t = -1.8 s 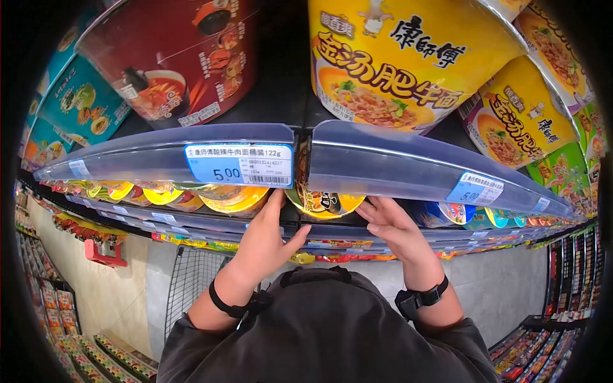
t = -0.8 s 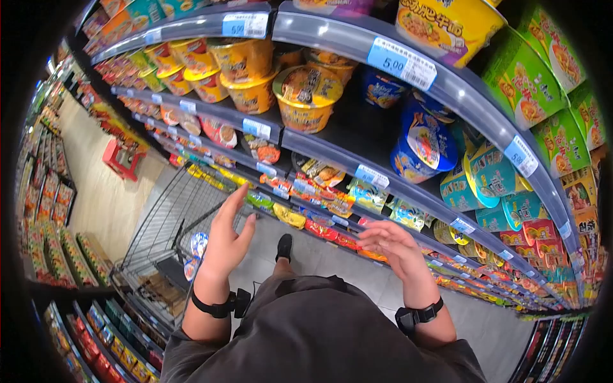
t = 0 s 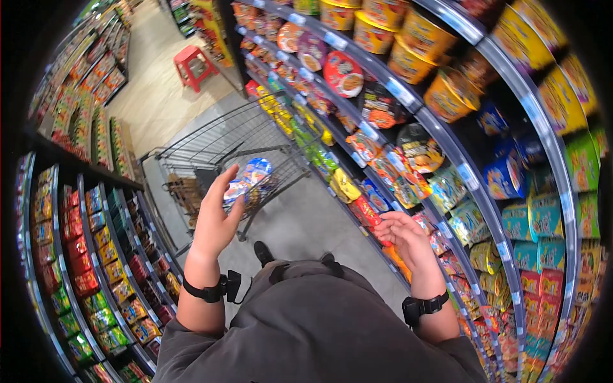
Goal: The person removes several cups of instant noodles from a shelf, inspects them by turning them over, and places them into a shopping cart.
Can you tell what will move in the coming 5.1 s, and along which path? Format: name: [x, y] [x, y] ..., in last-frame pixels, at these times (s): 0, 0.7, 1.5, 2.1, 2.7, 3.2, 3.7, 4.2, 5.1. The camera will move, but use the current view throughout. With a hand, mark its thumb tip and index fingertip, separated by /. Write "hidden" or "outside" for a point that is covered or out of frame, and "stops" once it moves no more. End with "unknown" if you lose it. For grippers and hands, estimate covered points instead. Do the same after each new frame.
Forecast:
blue instant noodle cup: [257, 172] [257, 172] [257, 172] [261, 172] [243, 158] [181, 157] [192, 183] [272, 184] [461, 201]
left hand: [241, 198]/[236, 167] [139, 218]/[132, 202] [200, 177]/[200, 168] [249, 176]/[253, 178] [227, 160]/[230, 156] [166, 171]/[162, 146] [184, 213]/[181, 161] [260, 220]/[258, 149] [440, 233]/[453, 174]
right hand: [393, 227]/[382, 217] [219, 186]/[216, 186] [261, 153]/[257, 154] [268, 168]/[267, 171] [256, 157]/[257, 162] [206, 144]/[209, 152] [215, 177]/[216, 194] [311, 190]/[298, 203] [473, 251]/[471, 227]

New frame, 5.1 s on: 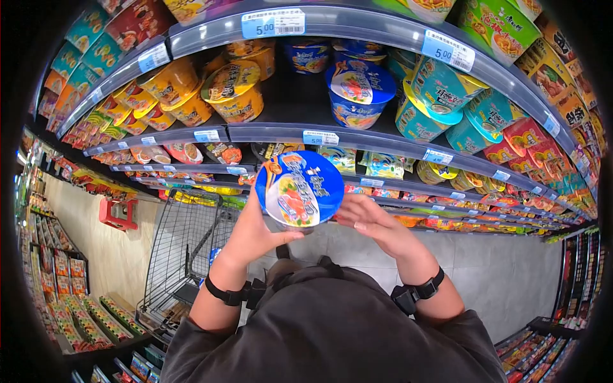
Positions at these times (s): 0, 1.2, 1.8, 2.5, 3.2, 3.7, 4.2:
blue instant noodle cup: [300, 191] [292, 101] [298, 100] [298, 94] stops
left hand: [303, 240]/[274, 172] [291, 124]/[265, 81] [296, 119]/[277, 80] [289, 119]/[261, 79] [251, 200]/[243, 169] [184, 250]/[169, 228] [147, 322]/[136, 313]

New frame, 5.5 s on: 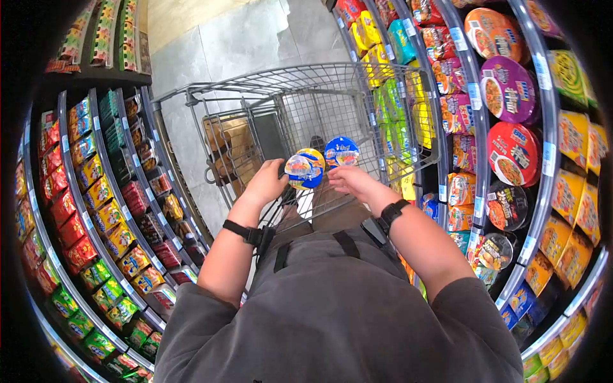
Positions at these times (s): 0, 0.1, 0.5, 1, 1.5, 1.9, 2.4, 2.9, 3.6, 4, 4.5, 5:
blue noodle cup with yellow-edged lid: [303, 170] [305, 170] [302, 173] [300, 176] [303, 194] [323, 241] [389, 295] [445, 327] [471, 353] [494, 355] [513, 343] [513, 336]
left hand: [286, 176]/[281, 160] [291, 174]/[286, 162] [297, 176]/[291, 172] [289, 171]/[284, 164] [265, 222]/[262, 180] [309, 304]/[296, 215] [377, 336]/[409, 241] [447, 362]/[483, 307] [462, 366]/[484, 348] [482, 365]/[505, 351] [509, 347]/[526, 335] [510, 334]/[524, 324]
right hand: [332, 172]/[327, 174] [327, 171]/[323, 172] [319, 173]/[314, 173] [315, 175]/[311, 180] [351, 190]/[342, 201] [377, 279]/[365, 282] [422, 357]/[413, 333] [437, 351]/[445, 336] [447, 376]/[463, 359] [465, 379]/[484, 361] [491, 366]/[506, 350] [496, 358]/[510, 345]

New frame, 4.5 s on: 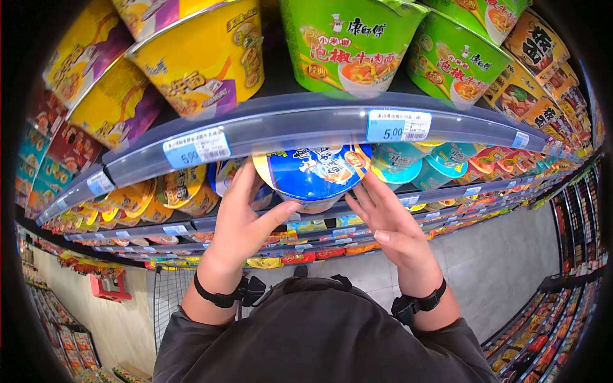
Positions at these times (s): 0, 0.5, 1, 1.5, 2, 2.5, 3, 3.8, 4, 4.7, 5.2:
blue noodle cup with yellow-edged lid: [312, 172] [316, 165] [322, 160] [317, 147] stops
left hand: [297, 207]/[272, 148] [307, 184]/[288, 147] [319, 173]/[296, 134] [291, 244]/[261, 203] [248, 325]/[229, 304] [199, 370]/[176, 356] outside outside outside [201, 347]/[200, 343] [215, 332]/[217, 332]
right hand: [379, 238]/[362, 167] [371, 209]/[361, 149] [406, 248]/[387, 202] [436, 286]/[421, 260] [398, 299]/[383, 287] [332, 328]/[315, 318] [223, 372]/[217, 363] [180, 381]/[179, 377] [175, 368]/[176, 365] [200, 315]/[204, 316] [220, 321]/[225, 321]

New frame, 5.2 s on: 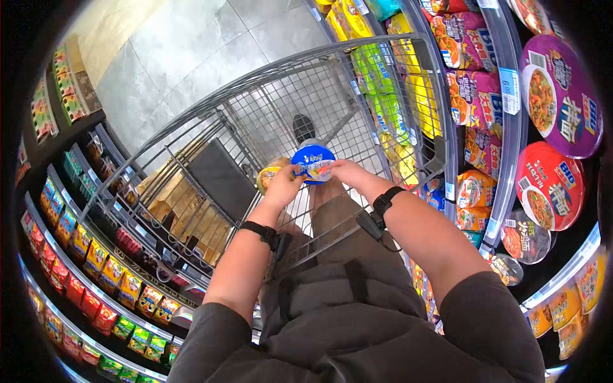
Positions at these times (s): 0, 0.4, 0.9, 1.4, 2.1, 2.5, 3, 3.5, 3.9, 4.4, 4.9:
blue instant noodle cup: [313, 163] [308, 168] [260, 222] [205, 362] outside outside [424, 361] [442, 358] [458, 362] [498, 371] [519, 358]
left hand: [303, 178]/[297, 168] [289, 187]/[287, 171] [217, 279]/[210, 255] [212, 375]/outside outside outside [408, 375]/[440, 362] [439, 369]/[462, 352] [450, 369]/[472, 358] [487, 376]/[510, 368] [512, 359]/[538, 356]
right hand: [327, 171]/[325, 172] [331, 170]/[331, 170] [267, 225]/[275, 214] [217, 368]/[223, 355] outside outside/[366, 376] [429, 366]/[422, 358] [443, 363]/[439, 353] [448, 372]/[456, 358] [477, 382]/[494, 367] [499, 374]/[519, 354]

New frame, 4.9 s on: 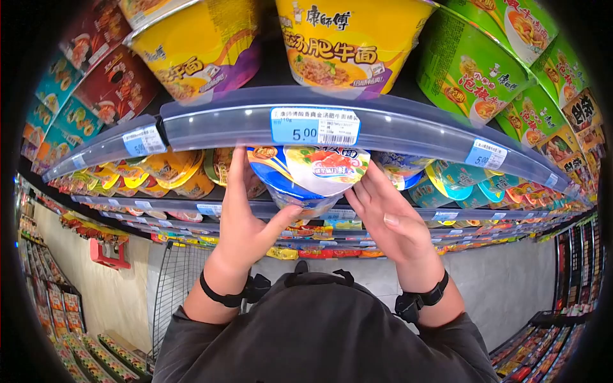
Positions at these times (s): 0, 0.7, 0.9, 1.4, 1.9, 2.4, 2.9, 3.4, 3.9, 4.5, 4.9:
blue instant noodle cup: [307, 177] [319, 163] [319, 160] [313, 145] [313, 145] [313, 145] [313, 145] [313, 145] [313, 145] [313, 145] hidden
left hand: [299, 207]/[242, 142] [313, 171]/[268, 121] [311, 170]/[268, 123] [292, 247]/[257, 217] [258, 342]/[250, 330] [207, 379]/[196, 373] outside outside outside/[157, 380] [214, 336]/[215, 334] [218, 334]/[221, 333]
right hand: [391, 221]/[359, 153] [410, 239]/[374, 171] [430, 251]/[398, 197] [450, 291]/[431, 263] [417, 324]/[399, 307] [353, 347]/[341, 335] outside/[207, 374] outside/[181, 379] [171, 339]/[172, 339] [223, 326]/[227, 326] [229, 328]/[235, 327]

